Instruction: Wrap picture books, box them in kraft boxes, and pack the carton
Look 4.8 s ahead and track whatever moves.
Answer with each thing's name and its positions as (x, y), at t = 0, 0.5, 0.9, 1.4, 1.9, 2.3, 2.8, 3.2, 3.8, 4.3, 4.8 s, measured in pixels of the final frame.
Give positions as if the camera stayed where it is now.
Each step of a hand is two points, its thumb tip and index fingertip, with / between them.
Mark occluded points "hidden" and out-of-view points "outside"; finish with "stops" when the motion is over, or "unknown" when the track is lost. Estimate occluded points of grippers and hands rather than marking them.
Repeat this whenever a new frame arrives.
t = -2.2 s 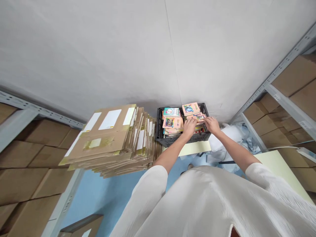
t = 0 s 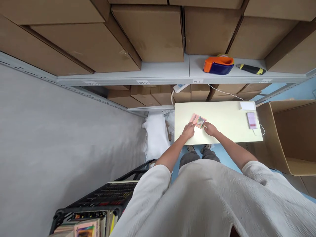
left hand: (192, 130)/(195, 124) (198, 133)/(200, 127) (196, 134)/(199, 124) (196, 132)/(198, 125) (196, 132)/(198, 127) (199, 127)/(200, 124) (191, 124)/(191, 122) (193, 131)/(193, 125) (192, 131)/(193, 125) (198, 125)/(197, 123) (191, 123)/(190, 120)

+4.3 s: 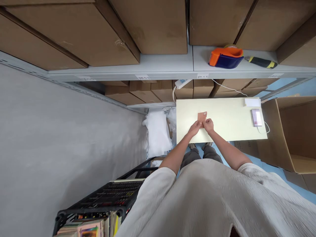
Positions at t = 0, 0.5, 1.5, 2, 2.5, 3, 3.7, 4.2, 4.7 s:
pink picture book: (202, 118) (197, 118) (190, 114) (184, 109) (183, 107) stops
left hand: (200, 122)/(200, 120) (193, 120)/(193, 118) (189, 131)/(192, 120) (184, 127)/(186, 116) (185, 124)/(185, 113) (185, 124)/(184, 113) (193, 126)/(192, 117) (208, 123)/(206, 114) (212, 129)/(210, 124)
right hand: (203, 122)/(205, 122) (199, 124)/(198, 123) (198, 129)/(193, 121) (191, 125)/(187, 116) (190, 123)/(186, 114) (188, 124)/(185, 113) (219, 110)/(218, 100) (255, 68)/(255, 63) (256, 75)/(256, 70)

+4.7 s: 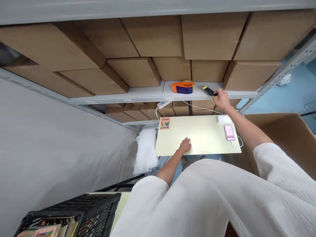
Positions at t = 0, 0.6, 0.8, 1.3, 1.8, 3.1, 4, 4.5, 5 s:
black and yellow utility knife: (210, 92) (220, 133) (220, 134) (220, 136) stops
orange and blue tape dispenser: (183, 88) (183, 88) (183, 88) (183, 88) (182, 89) (211, 134) stops
left hand: (190, 145)/(190, 140) (189, 149)/(190, 146) (189, 150)/(190, 146) (181, 147)/(182, 143) (177, 146)/(178, 144) (178, 152)/(179, 145) (164, 163)/(162, 156) (151, 171)/(147, 166) (145, 165)/(142, 162)
right hand: (213, 98)/(213, 95) (219, 137)/(220, 136) (219, 138)/(220, 136) (212, 121)/(211, 119) (188, 92)/(187, 86) (210, 140)/(210, 138) (183, 140)/(183, 140) (154, 153)/(155, 152) (145, 151)/(146, 150)

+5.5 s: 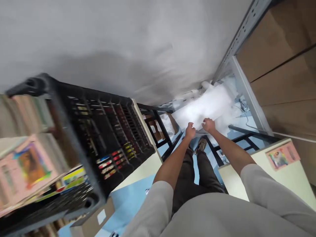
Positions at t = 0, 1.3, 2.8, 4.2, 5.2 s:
pink picture book: (282, 156) (282, 156) (282, 156) (276, 155) (288, 183)
white foam wrapping sheet: hidden (201, 113) (236, 165) (227, 161) (227, 161)
left hand: (194, 129)/(194, 123) (195, 124)/(196, 118) (235, 184)/(241, 176) (238, 159)/(253, 152) (239, 160)/(257, 154)
right hand: (203, 123)/(203, 122) (200, 116)/(198, 115) (260, 208)/(258, 197) (261, 161)/(263, 155) (274, 182)/(268, 180)

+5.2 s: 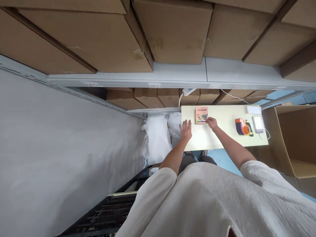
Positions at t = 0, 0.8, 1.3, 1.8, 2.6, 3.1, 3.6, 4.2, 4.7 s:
pink picture book: (201, 116) (210, 132) (210, 132) (210, 131) (208, 131) (209, 131) (205, 130) (199, 132) (198, 132)
white foam wrapping sheet: (200, 135) (200, 135) (210, 130) (211, 128) (208, 127) (207, 128) (203, 126) (199, 128) (198, 128)
left hand: (190, 132)/(190, 120) (206, 143)/(207, 133) (210, 143)/(212, 133) (207, 144)/(209, 135) (206, 141)/(210, 136) (210, 138)/(209, 135) (206, 135)/(203, 131) (195, 136)/(196, 132) (194, 137)/(192, 130)
right hand: (206, 119)/(205, 121) (214, 137)/(212, 136) (217, 134)/(218, 133) (217, 134)/(217, 132) (210, 134)/(208, 131) (212, 132)/(211, 134) (208, 126)/(207, 131) (203, 134)/(202, 133) (204, 135)/(203, 133)

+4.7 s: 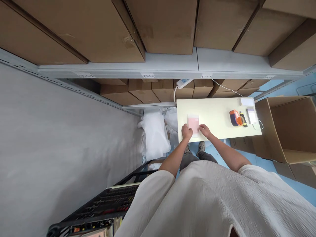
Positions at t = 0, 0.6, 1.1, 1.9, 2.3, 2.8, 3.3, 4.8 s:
pink picture book: (194, 124) (204, 122) stops
black and yellow utility knife: (243, 119) (243, 119) (243, 119) (239, 119) (244, 115) (229, 115) (206, 121) (204, 134)
white foam wrapping sheet: (194, 122) (204, 120) stops
left hand: (190, 130)/(187, 124) (201, 130)/(201, 125) (215, 126)/(216, 122) (220, 129)/(221, 126) (219, 128)/(220, 125) (208, 128)/(210, 125) (188, 132)/(189, 127) (186, 135)/(188, 128)
right hand: (199, 128)/(199, 127) (208, 127)/(207, 125) (233, 123)/(231, 121) (238, 125)/(237, 123) (240, 120)/(242, 118) (225, 120)/(225, 118) (206, 123)/(207, 126) (206, 135)/(208, 138)

